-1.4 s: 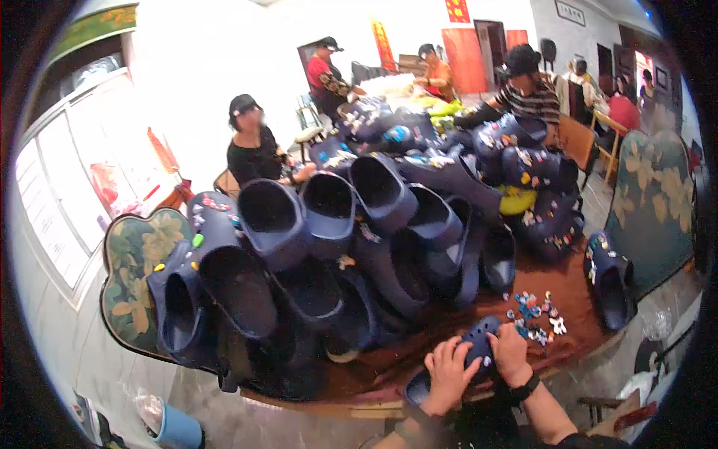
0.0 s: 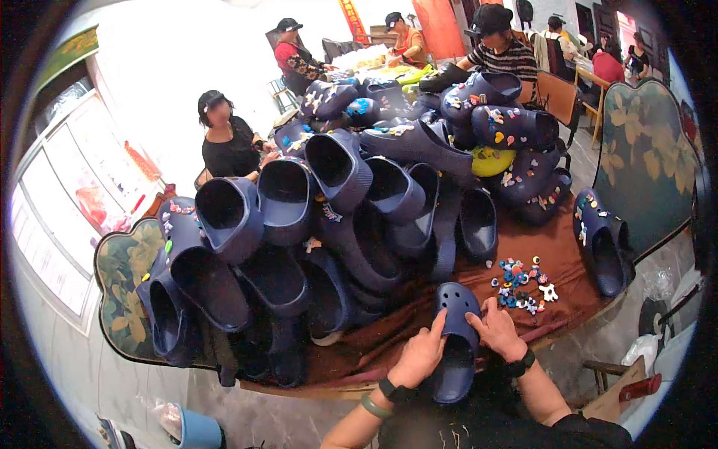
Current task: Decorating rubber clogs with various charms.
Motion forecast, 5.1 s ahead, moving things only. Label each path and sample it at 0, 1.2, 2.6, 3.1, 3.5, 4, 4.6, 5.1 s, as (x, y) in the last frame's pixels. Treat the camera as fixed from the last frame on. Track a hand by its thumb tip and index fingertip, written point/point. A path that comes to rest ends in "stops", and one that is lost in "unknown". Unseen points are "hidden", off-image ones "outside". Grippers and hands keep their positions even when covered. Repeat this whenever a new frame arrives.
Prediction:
blue character charm: hidden hidden (522, 299) (508, 300) (487, 319) (496, 305) hidden hidden
left hand: (443, 341)/(441, 308) (437, 349)/(442, 314) (436, 347)/(440, 314) (443, 344)/(432, 311) (443, 366)/(429, 340) (431, 364)/(420, 348) (458, 373)/(436, 338) (456, 368)/(434, 333)
right hand: (464, 324)/(483, 312) (501, 311)/(496, 303) (523, 305)/(524, 294) (513, 305)/(508, 295) (491, 325)/(489, 313) (493, 311)/(496, 302) (436, 330)/(435, 323) (435, 327)/(434, 318)

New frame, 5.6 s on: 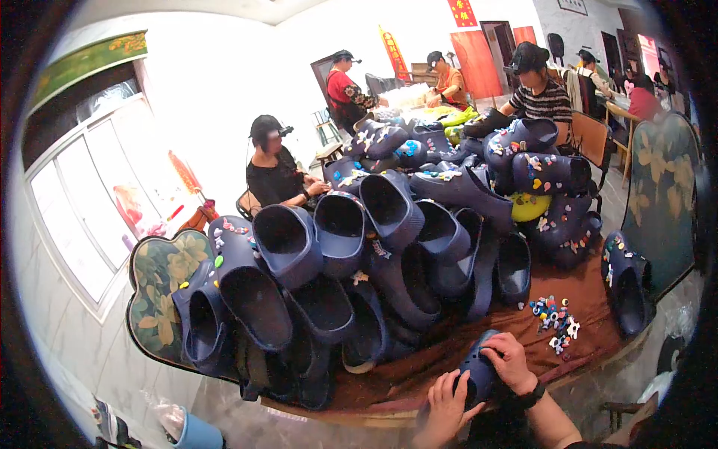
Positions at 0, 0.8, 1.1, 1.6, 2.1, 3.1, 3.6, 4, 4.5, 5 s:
navy rubber clog: (469, 382) (467, 381) (466, 380) (475, 370) (483, 382) (482, 382) (483, 383) (482, 377) (483, 386) (466, 372)
blue character charm: hidden (464, 367) (464, 365) hidden hidden hidden hidden hidden hidden (452, 350)
left hand: (484, 403)/(467, 372) (480, 402)/(466, 373) (482, 404)/(468, 375) (453, 388)/(440, 366) (465, 395)/(457, 387) (463, 379)/(471, 351) (462, 380)/(475, 359) (458, 371)/(472, 359) (469, 383)/(479, 358) (445, 372)/(445, 347)
right hand: (482, 354)/(483, 348) (471, 364)/(467, 359) (474, 370)/(471, 365) (449, 376)/(455, 364) (472, 373)/(474, 365) (482, 369)/(473, 348) (481, 387)/(493, 357) (478, 383)/(484, 355) (494, 378)/(504, 351) (537, 356)/(540, 350)

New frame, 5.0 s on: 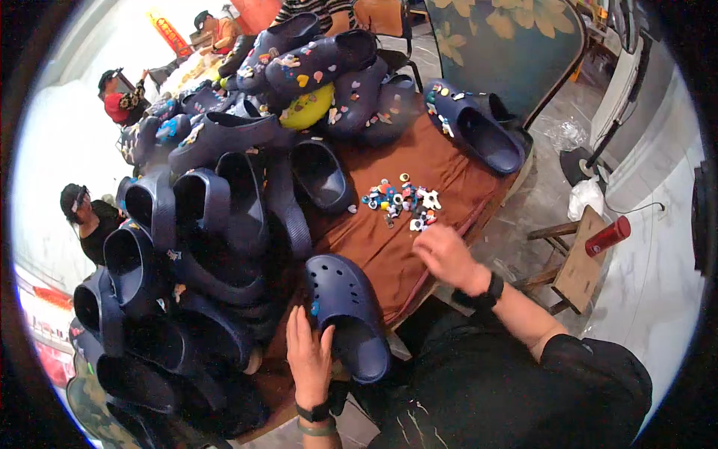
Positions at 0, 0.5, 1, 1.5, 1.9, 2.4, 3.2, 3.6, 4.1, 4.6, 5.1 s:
navy rubber clog: (347, 317) (358, 310) (346, 313) (350, 319) (340, 312) (340, 313) (353, 318) (344, 321) (347, 308) (354, 317) (361, 304)
blue character charm: (315, 305) (333, 303) (325, 299) (325, 307) (318, 303) (321, 299) (336, 300) (320, 302) (322, 296) (331, 301) (334, 305)
pink and white charm: hidden hidden hidden (430, 225) (369, 252) (325, 282) (330, 283) (332, 283) (337, 276) (336, 283) (339, 288)
left hand: (326, 329)/(305, 308) (401, 352)/(395, 323) (377, 358)/(371, 336) (388, 339)/(329, 315) (379, 332)/(328, 316) (376, 329)/(330, 313) (387, 326)/(343, 310) (378, 332)/(329, 315) (376, 329)/(327, 312) (385, 326)/(340, 311) (386, 327)/(347, 310)
right hand: (417, 253)/(416, 246) (433, 233)/(431, 223) (429, 220)/(430, 214) (430, 227)/(427, 221) (376, 257)/(370, 249) (337, 284)/(328, 278) (361, 284)/(351, 287) (338, 287)/(333, 274) (339, 287)/(344, 269) (338, 281)/(331, 273) (345, 286)/(338, 271)

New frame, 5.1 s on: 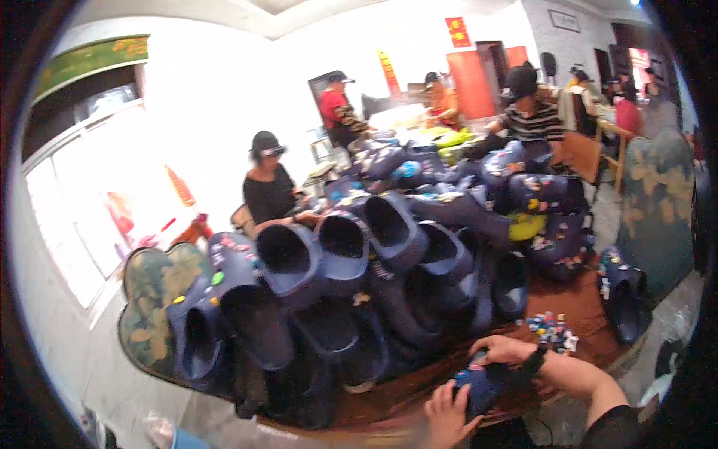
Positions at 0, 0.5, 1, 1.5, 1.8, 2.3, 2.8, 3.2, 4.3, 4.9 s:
blue character charm: (462, 376) (452, 369) (455, 379) (455, 363) (460, 372) (462, 373) (457, 368) (457, 371) (456, 369) hidden
pink and white charm: (476, 366) (469, 356) (471, 366) (472, 350) (475, 361) (476, 360) (473, 355) (474, 359) (473, 358) hidden
pale heart charm: (518, 321) (518, 321) (516, 325) (514, 328) (507, 330) (497, 333) (486, 336) (488, 343) (497, 354) hidden
left hand: (483, 413)/(471, 385) (471, 413)/(455, 379) (475, 421)/(457, 390) (475, 406)/(459, 373) (477, 415)/(460, 384) (481, 411)/(466, 381) (476, 414)/(459, 378) stops
right hand: (475, 368)/(473, 354) (547, 348)/(551, 340) (523, 329)/(518, 323) (511, 336)/(509, 332) (484, 358)/(486, 351) (485, 359)/(484, 354) (483, 359)/(478, 344) (486, 364)/(483, 354) (488, 360)/(493, 344) (541, 337)/(540, 334)

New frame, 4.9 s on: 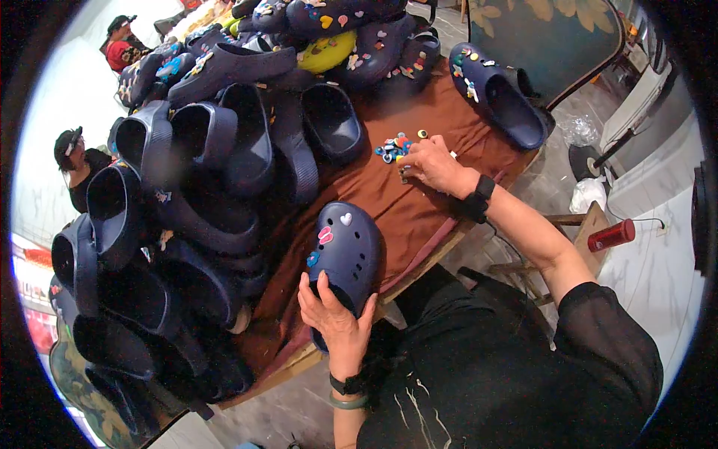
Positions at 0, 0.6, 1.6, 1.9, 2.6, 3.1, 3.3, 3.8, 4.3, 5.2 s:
navy rubber clog: hidden hidden hidden (344, 268) (345, 267) (340, 275) (341, 281) (334, 274) (348, 280) (364, 279)
blue character charm: hidden hidden hidden (314, 256) (313, 257) (313, 261) (319, 263) (304, 261) (315, 268) (335, 268)
pale heart charm: hidden hidden hidden (347, 217) (346, 218) (339, 221) (345, 223) (332, 219) (332, 220) (339, 223)
small orange charm: hidden hidden (369, 237) (353, 266) (348, 274) (354, 270) (359, 272) (343, 273) (358, 266) (377, 260)
small white figure charm: hidden hidden (393, 172) (393, 172) (393, 172) (393, 172) (393, 172) (393, 172) (392, 169) (360, 250)
right hand: (408, 171)/(405, 169) (405, 184)/(395, 183) (379, 245)/(375, 233) (367, 275)/(360, 267) (371, 303)/(354, 278) (383, 289)/(358, 274) (387, 292)/(363, 277) (370, 286)/(347, 276) (399, 177)/(395, 176) (391, 259)/(372, 251)

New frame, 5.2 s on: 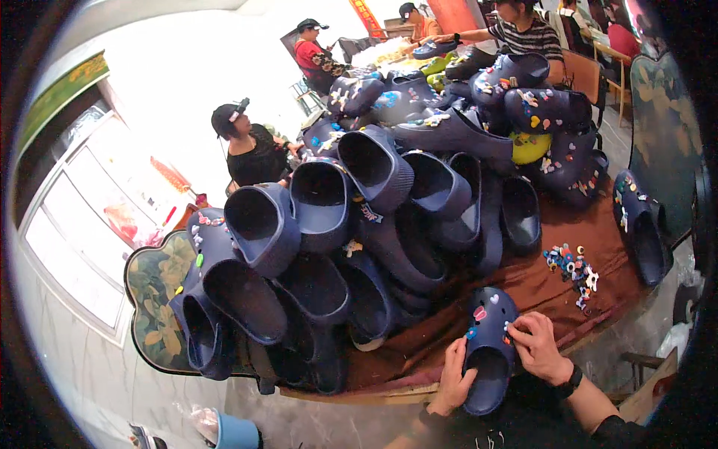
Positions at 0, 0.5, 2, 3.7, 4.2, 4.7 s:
blue character charm: (472, 332) (459, 329) (472, 331) (473, 326) (488, 332) hidden
pink and white charm: (479, 313) (467, 310) (480, 310) (484, 305) (495, 312) hidden
small orange charm: (507, 340) (493, 337) (510, 335) (510, 333) (522, 340) hidden
small white figure charm: (507, 326) (506, 319) (514, 319) (517, 318) (521, 330) hidden
small decorative charm: hidden hidden hidden (546, 236) (511, 299) (498, 300)
left hand: (474, 369)/(463, 337) (463, 369)/(454, 335) (478, 363)/(465, 336) (473, 365)/(468, 333) (482, 349)/(471, 324) (492, 330)/(499, 309)
right hand: (518, 343)/(509, 331) (512, 334)/(506, 321) (505, 302)/(506, 299) (550, 241)/(550, 238) (514, 304)/(516, 296) (501, 305)/(499, 296)

